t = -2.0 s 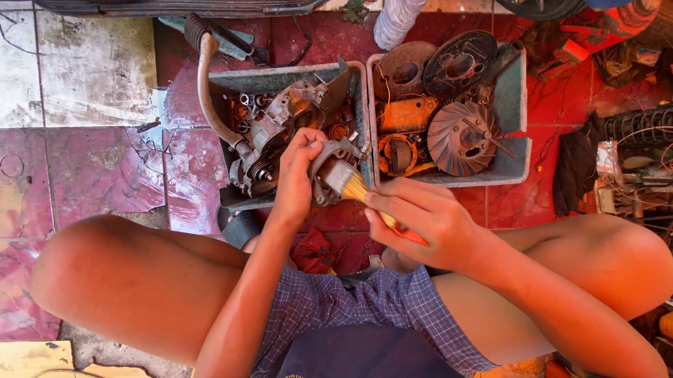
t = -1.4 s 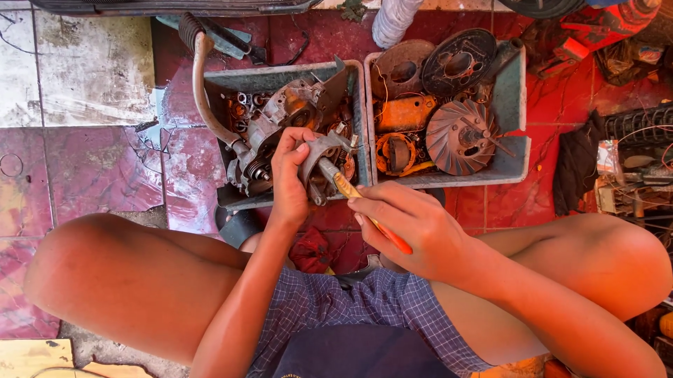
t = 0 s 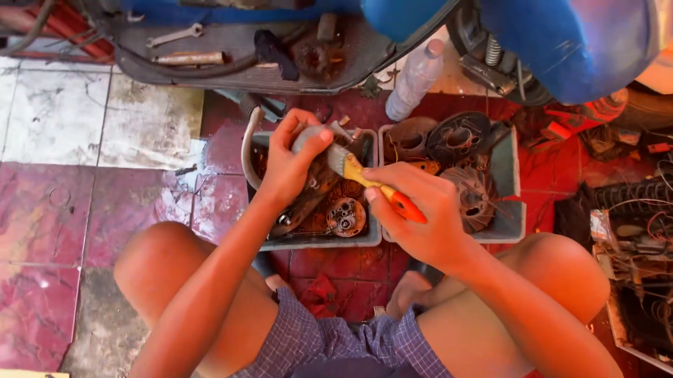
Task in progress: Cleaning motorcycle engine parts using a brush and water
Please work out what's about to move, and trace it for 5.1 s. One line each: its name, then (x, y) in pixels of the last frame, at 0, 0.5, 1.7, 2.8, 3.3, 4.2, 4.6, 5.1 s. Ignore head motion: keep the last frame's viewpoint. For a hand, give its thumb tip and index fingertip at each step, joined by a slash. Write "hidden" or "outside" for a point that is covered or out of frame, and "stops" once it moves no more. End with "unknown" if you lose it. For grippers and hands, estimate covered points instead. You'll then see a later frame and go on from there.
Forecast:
paintbrush with orange-tipped handle: (370, 181) (355, 174) (357, 193) (366, 187) stops
small gray metal engine cover: (320, 143) (310, 146) (321, 171) (329, 169) (327, 167) (325, 171) (326, 173) (323, 168)
left hand: (331, 134)/(321, 130) (316, 136)/(310, 134) (325, 154)/(333, 152) (321, 151)/(330, 149) (330, 156)/(336, 150) (333, 158)/(335, 152) (336, 161)/(336, 153) (334, 159)/(333, 147)
right hand: (371, 188)/(360, 178) (361, 177)/(350, 169) (358, 194)/(348, 192) (370, 191)/(363, 187) (377, 185)/(366, 183) (370, 194)/(361, 199) (375, 188)/(364, 193) (376, 187)/(365, 190)

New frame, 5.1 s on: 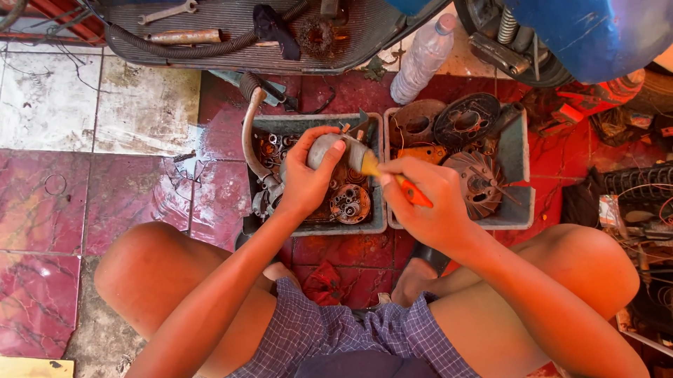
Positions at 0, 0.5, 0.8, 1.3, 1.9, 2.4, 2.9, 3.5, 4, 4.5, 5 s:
paintbrush with orange-tipped handle: (383, 173) (384, 173) (394, 165) (395, 168) (401, 170) (391, 197) (390, 201) (404, 178) (401, 179) (406, 173) (407, 178)
small gray metal engine cover: (329, 153) (322, 147) (324, 158) (328, 166) (329, 171) (331, 173) (332, 171) (330, 169) (332, 170) (335, 171) (329, 179)
left hand: (341, 143)/(339, 131) (337, 138)/(332, 124) (319, 132)/(329, 126) (326, 128)/(350, 143) (325, 130)/(351, 163) (323, 130)/(345, 161) (326, 125)/(357, 157) (322, 133)/(349, 158) (317, 134)/(345, 161) (331, 133)/(349, 160) (323, 140)/(340, 170)
right hand: (388, 172)/(376, 175) (386, 178)/(377, 174) (403, 168)/(389, 166) (401, 183)/(387, 177) (404, 186)/(390, 183) (397, 210)/(384, 210) (396, 212)/(383, 215) (410, 187)/(395, 189) (409, 186)/(394, 190) (411, 178)/(396, 180) (418, 181)/(401, 185)

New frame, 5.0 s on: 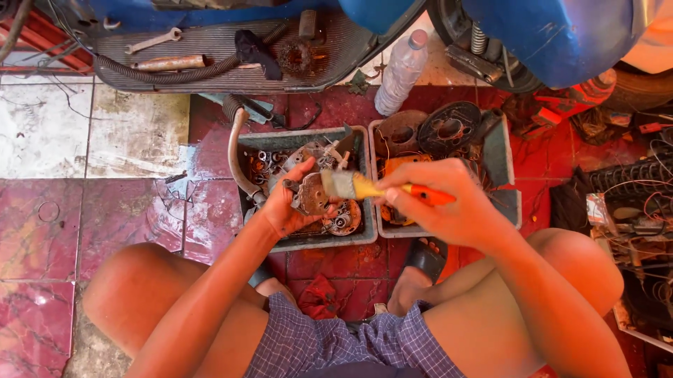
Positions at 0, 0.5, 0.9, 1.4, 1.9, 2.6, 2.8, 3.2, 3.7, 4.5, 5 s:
paintbrush with orange-tipped handle: (381, 189) (383, 168) (394, 152) (395, 162) (390, 173) (390, 172) (391, 182) (385, 192) (386, 198) (387, 183) (388, 192)
small gray metal engine cover: (313, 193) (318, 193) (321, 197) (323, 199) (322, 195) (322, 195) (324, 195) (329, 196) (336, 188) (332, 183) (332, 184)
left hand: (305, 155)/(324, 184) (313, 153)/(330, 183) (314, 156)/(333, 186) (314, 154)/(332, 190) (313, 154)/(336, 186) (313, 158)/(336, 180) (315, 159)/(337, 174) (323, 167)/(322, 168) (346, 192)/(344, 169) (345, 196)/(332, 160) (344, 197)/(332, 162)
right hand: (391, 191)/(375, 196) (390, 169)/(377, 171) (399, 158)/(386, 155) (401, 166)/(385, 167) (399, 181)/(384, 182) (401, 181)/(384, 181) (400, 189)/(387, 188) (391, 198)/(384, 203) (391, 203)/(386, 206) (391, 185)/(383, 187) (395, 195)/(384, 196)

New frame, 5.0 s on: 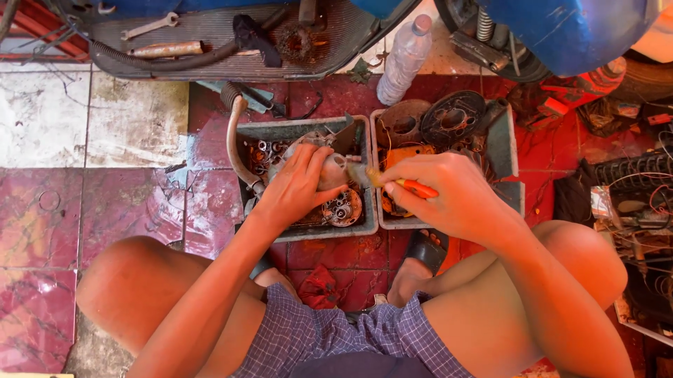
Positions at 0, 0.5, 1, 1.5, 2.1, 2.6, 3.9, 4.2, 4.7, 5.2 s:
paintbrush with orange-tipped handle: (387, 181) (380, 176) (369, 166) (365, 171) (366, 177) (369, 176) (342, 209) (343, 211) (341, 216) (347, 212)
small gray metal engine cover: (330, 173) (325, 164) (318, 173) (311, 173) (323, 178) (318, 182) (313, 175) (318, 179) (308, 175) (304, 174)
left hand: (343, 187)/(331, 150) (342, 178)/(317, 147) (336, 179)/(317, 163) (308, 136)/(330, 147) (320, 144)/(332, 146) (308, 146)/(327, 147) (300, 148)/(323, 157) (309, 155)/(328, 171) (297, 154)/(323, 164) (291, 153)/(311, 164)
right hand: (394, 184)/(382, 184) (383, 178)/(373, 179) (372, 168)/(360, 165) (371, 176)/(359, 169) (373, 177)/(359, 178) (374, 182)/(360, 184) (351, 218)/(332, 215) (352, 220)/(339, 220) (346, 225)/(337, 226) (352, 222)/(339, 220)

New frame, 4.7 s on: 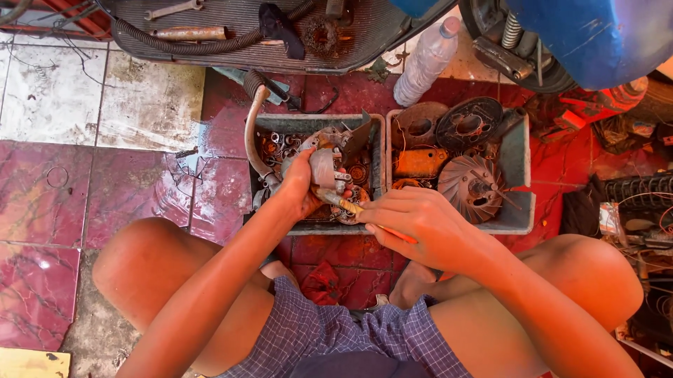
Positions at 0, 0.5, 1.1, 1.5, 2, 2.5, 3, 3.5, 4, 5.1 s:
paintbrush with orange-tipped handle: (364, 214) (371, 211) (354, 222) (381, 200) (415, 170) (411, 183) (420, 180) (423, 188) (408, 200) (408, 185)
small gray metal engine cover: (324, 171) (321, 170) (319, 171) (336, 183) (340, 190) (340, 190) (347, 186) (350, 205) (350, 206) (353, 186)
left hand: (316, 149)/(340, 161) (310, 147)/(328, 160) (309, 149)/(330, 161) (333, 151)/(350, 155) (338, 165)/(354, 154) (334, 162)/(346, 162) (348, 158)/(356, 166) (354, 161)/(363, 186) (349, 170)/(341, 208) (338, 167)/(357, 162)
right hand: (368, 224)/(359, 224) (375, 221)/(362, 219) (358, 234)/(352, 233) (388, 202)/(374, 205) (421, 173)/(406, 168) (418, 190)/(406, 193) (426, 183)/(417, 184) (434, 196)/(421, 201) (402, 202)/(392, 196) (402, 184)/(398, 184)

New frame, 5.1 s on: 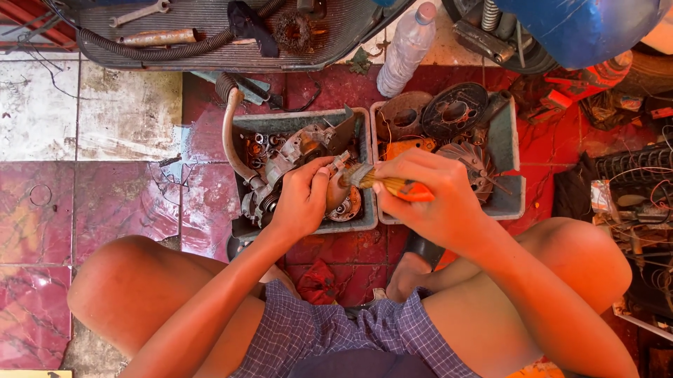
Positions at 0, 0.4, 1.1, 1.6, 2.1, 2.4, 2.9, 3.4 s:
paintbrush with orange-tipped handle: (386, 183) (384, 184) (385, 180) (384, 184) (345, 205) (353, 194) stops
small gray metal engine cover: (335, 186) (334, 186) (334, 188) (338, 187) (314, 157) (313, 154) stops
left hand: (317, 168)/(338, 160) (318, 170)/(338, 162) (320, 169)/(342, 161) (329, 165)/(340, 163) (295, 115)/(311, 127) (288, 116)/(287, 134) (279, 115)/(295, 129) (278, 124)/(305, 134)
right hand: (380, 181)/(376, 182) (379, 182)/(376, 184) (381, 175)/(377, 175) (375, 186)/(368, 183) (339, 208)/(335, 206) (349, 192)/(349, 192) stops

